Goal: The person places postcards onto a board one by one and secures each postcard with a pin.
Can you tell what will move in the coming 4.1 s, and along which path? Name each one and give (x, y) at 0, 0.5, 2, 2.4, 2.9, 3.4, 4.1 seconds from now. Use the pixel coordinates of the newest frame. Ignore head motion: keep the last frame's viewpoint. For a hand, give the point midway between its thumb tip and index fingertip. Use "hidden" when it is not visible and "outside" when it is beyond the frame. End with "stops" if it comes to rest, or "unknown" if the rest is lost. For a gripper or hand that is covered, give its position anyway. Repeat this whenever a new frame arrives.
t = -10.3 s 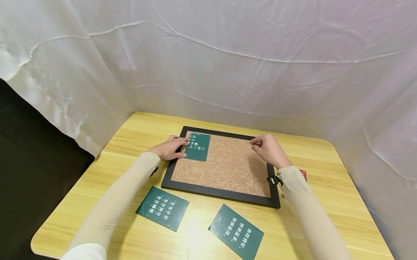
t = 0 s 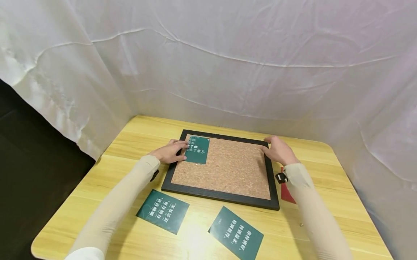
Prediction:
red postcard with white characters: (288, 188) (288, 188) (293, 186) (293, 186) (293, 186) (296, 186) (294, 180)
left hand: (189, 152) (184, 143) (181, 149) (182, 150) (182, 151) (182, 152) (181, 149)
right hand: (263, 143) (278, 151) (300, 184) (296, 182) (296, 184) (300, 178) (303, 177)

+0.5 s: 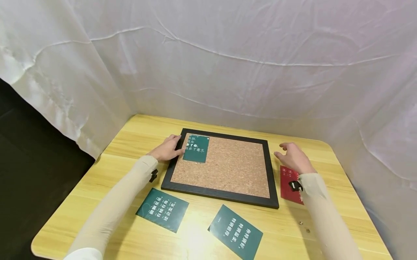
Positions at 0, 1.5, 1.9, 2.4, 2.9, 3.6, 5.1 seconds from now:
red postcard with white characters: (291, 183) (293, 184) (293, 185) (293, 185) (295, 184) (293, 179) (271, 153)
left hand: (184, 142) (181, 148) (182, 149) (182, 150) (181, 151) (181, 148) (180, 147)
right hand: (277, 150) (299, 182) (295, 181) (295, 182) (300, 176) (303, 176) (281, 150)

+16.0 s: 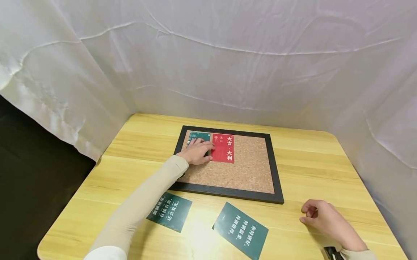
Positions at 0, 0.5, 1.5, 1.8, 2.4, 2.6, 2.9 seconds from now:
small metal thumbtack: hidden (305, 217) (298, 197) (293, 186) (280, 169) (276, 164) hidden
right hand: (302, 216) (305, 216) (300, 199) (294, 185) (282, 170) (278, 165) unknown

